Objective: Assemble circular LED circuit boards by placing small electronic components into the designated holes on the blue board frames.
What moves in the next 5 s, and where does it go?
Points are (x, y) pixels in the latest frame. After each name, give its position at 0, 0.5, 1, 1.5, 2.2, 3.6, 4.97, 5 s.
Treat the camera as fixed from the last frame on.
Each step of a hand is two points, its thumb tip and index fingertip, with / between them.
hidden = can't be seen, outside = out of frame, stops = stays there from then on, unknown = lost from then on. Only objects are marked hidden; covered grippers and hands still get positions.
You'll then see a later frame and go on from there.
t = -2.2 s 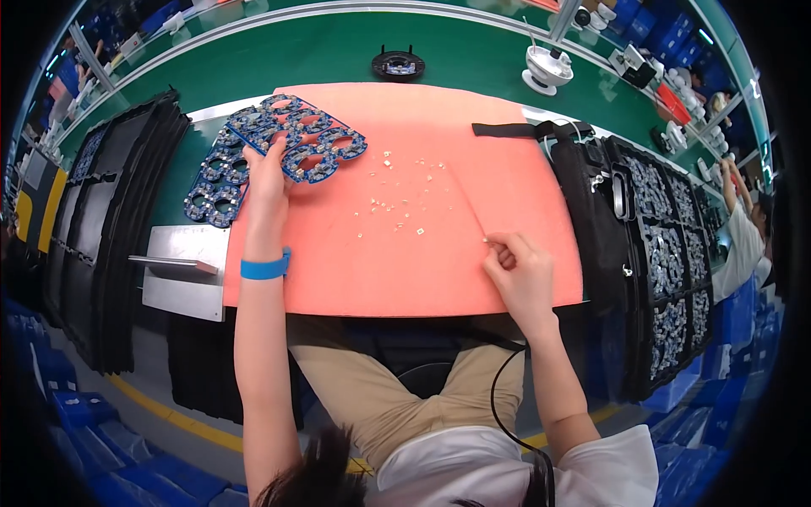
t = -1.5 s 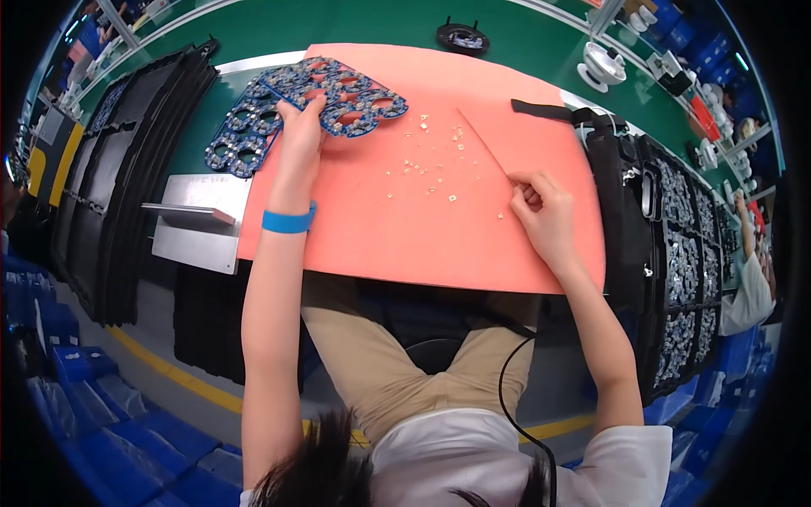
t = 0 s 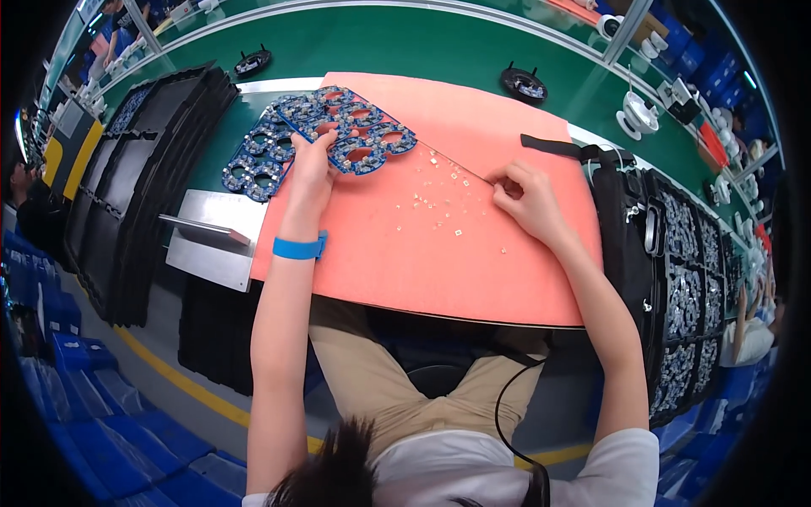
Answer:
thin board edge strip: (456, 164) (458, 167) (447, 197) (443, 128) (439, 201) (423, 252) (404, 277) (404, 277)
small board scraps: (438, 196) (438, 196) (439, 207) (440, 204) (435, 211) (426, 257) (414, 285) (414, 285)
left hand: (330, 131)/(323, 122) (316, 133)/(324, 121) (323, 131)/(309, 124) (311, 132)/(315, 122) (321, 131)/(317, 121) (331, 127)/(318, 120) stops
right hand: (499, 187)/(494, 180) (502, 188)/(498, 181) (504, 214)/(498, 206) (488, 146)/(481, 139) (490, 206)/(477, 201) (476, 274)/(464, 266) (459, 301)/(447, 292) (459, 301)/(447, 292)

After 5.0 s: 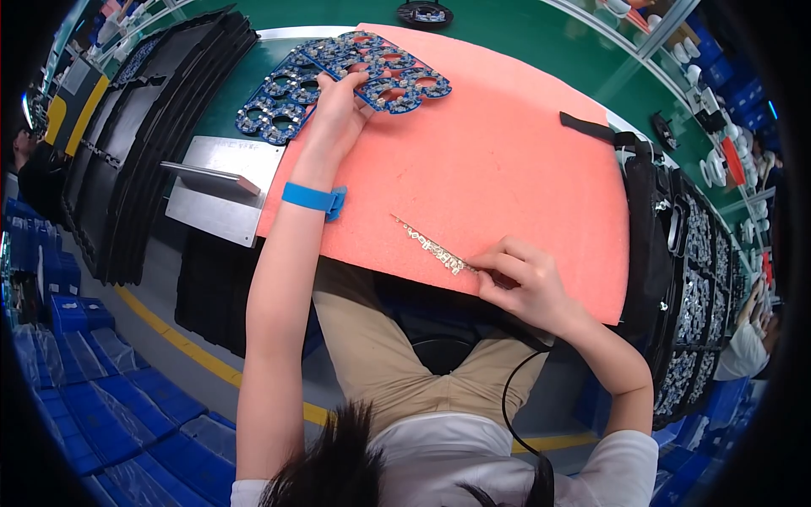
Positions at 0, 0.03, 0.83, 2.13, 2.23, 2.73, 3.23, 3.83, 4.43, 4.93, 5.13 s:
blue circuit board panel: (378, 71) (378, 71) (378, 71) (379, 70) (379, 70) (378, 72) (383, 66) (324, 155) (198, 105) (200, 115) (204, 111)
thin board edge strip: (430, 241) (430, 241) (423, 252) (413, 263) (413, 267) (408, 279) (415, 286) hidden hidden hidden hidden
small board scraps: (436, 251) (436, 251) (430, 262) (421, 272) (423, 276) (409, 285) hidden hidden hidden hidden hidden
left hand: (364, 76)/(347, 65) (365, 76)/(347, 65) (364, 74)/(344, 62) (364, 74)/(349, 65) (365, 75)/(349, 65) (365, 76)/(349, 65) (363, 71)/(353, 55) (263, 178)/(277, 101) (157, 98)/(137, 92) stops
right hand: (486, 273)/(475, 261) (486, 273)/(475, 262) (481, 280)/(468, 270) (474, 289)/(464, 280) (474, 290)/(465, 281) (474, 300)/(464, 289) (477, 312)/(465, 297) (375, 52)/(390, 54) (239, 115)/(253, 108) (240, 135)/(254, 127) (242, 134)/(255, 125)

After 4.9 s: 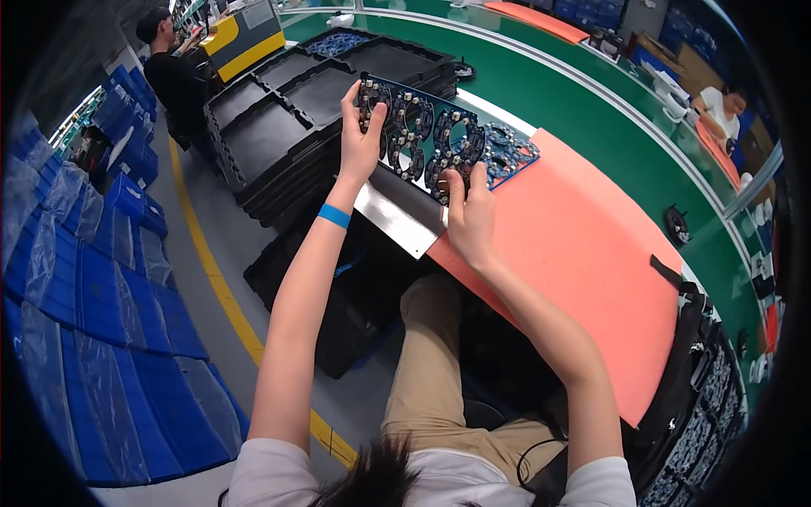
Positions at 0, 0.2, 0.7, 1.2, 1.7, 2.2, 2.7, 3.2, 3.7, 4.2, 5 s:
blue circuit board panel: (419, 137) (424, 136) (435, 155) (298, 115) (368, 212) (483, 329) (430, 109) (410, 137) (412, 138) (422, 146) hidden
thin board edge strip: hidden hidden hidden (401, 183) (488, 364) hidden hidden hidden hidden hidden hidden
left hand: (385, 105)/(363, 83) (390, 104)/(367, 82) (413, 120)/(391, 106) (286, 119)/(291, 112) (313, 180)/(296, 158) (469, 324)/(478, 266) (361, 141)/(359, 129) (386, 116)/(361, 118) (387, 118)/(364, 120) (404, 123)/(372, 119) (369, 121)/(328, 114)
right hand: (450, 173)/(459, 173) (452, 173)/(460, 172) (458, 170)/(453, 175) (442, 225)/(443, 216) (517, 380)/(522, 371) (513, 318)/(526, 291) (526, 131)/(503, 125) (446, 184)/(453, 202) (445, 180)/(465, 157) (434, 112)/(453, 118) (585, 179)/(593, 164)

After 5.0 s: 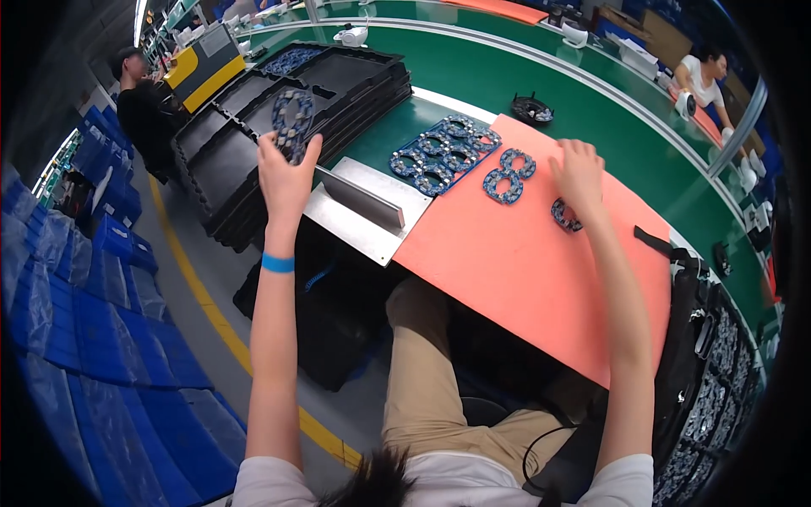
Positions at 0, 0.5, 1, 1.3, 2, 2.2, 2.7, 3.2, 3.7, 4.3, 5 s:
double-ring circuit board piece: (293, 124) (297, 216) (415, 286) (496, 374) (521, 380) (518, 388) (388, 331) hidden hidden hidden hidden
C-shaped circuit board: hidden hidden hidden hidden hidden hidden hidden (226, 232) (216, 201) (238, 168) (228, 176)
left hand: (316, 136)/(278, 135) (320, 230)/(283, 218) (413, 311)/(396, 283) (467, 385)/(474, 359) (517, 413)/(513, 397) (520, 412)/(522, 395) (390, 335)/(393, 352) (244, 233)/(228, 208) (220, 217)/(208, 195) (208, 184)/(205, 173) (304, 215)/(296, 193)
right hand: (549, 157)/(556, 141) (412, 221)/(411, 213) (523, 382)/(535, 363) (519, 371)/(532, 365) (548, 358)/(530, 366) (537, 359)/(522, 380) (398, 341)/(412, 328) (305, 113)/(316, 105) (270, 107)/(286, 105) (236, 157)/(244, 154) (523, 160)/(538, 159)

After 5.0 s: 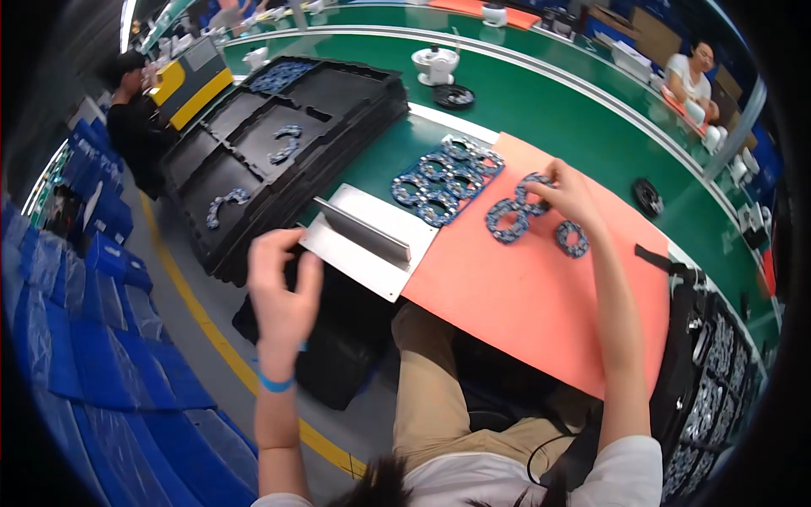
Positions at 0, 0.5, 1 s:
double-ring circuit board piece: (521, 208) (422, 319) (333, 331)
left hand: (311, 257)/(302, 234) (423, 352)/(398, 302) (355, 364)/(346, 349)
right hand: (529, 185)/(543, 183) (422, 285)/(433, 287) (342, 285)/(340, 313)

